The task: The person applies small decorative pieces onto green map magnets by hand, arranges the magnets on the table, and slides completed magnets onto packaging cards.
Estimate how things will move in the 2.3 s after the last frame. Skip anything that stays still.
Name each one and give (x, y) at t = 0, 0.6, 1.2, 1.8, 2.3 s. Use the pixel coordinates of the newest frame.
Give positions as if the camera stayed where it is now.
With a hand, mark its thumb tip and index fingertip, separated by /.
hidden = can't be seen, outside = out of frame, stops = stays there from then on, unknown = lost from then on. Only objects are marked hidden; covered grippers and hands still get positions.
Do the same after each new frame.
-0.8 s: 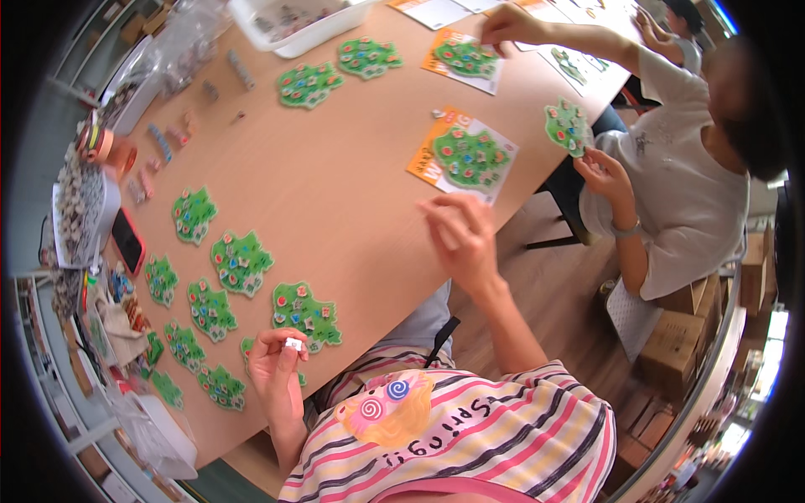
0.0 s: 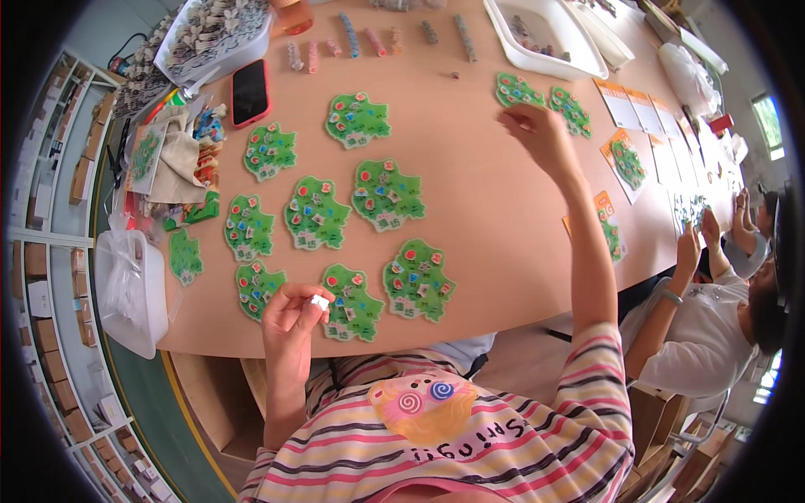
small white backing paper pieces: (320, 302) (288, 320) (312, 331) (338, 342) (297, 328)
small reddish decorative piece: (454, 75) hidden hidden (438, 315) (499, 279)
left hand: (317, 307)/(317, 295) (284, 321)/(282, 311) (379, 386)/(385, 375) (339, 349)/(343, 336) (290, 334)/(297, 319)
right hand: (504, 120)/(503, 115) (436, 55)/(430, 47) (387, 393)/(378, 373) (429, 333)/(431, 308) (490, 288)/(489, 270)

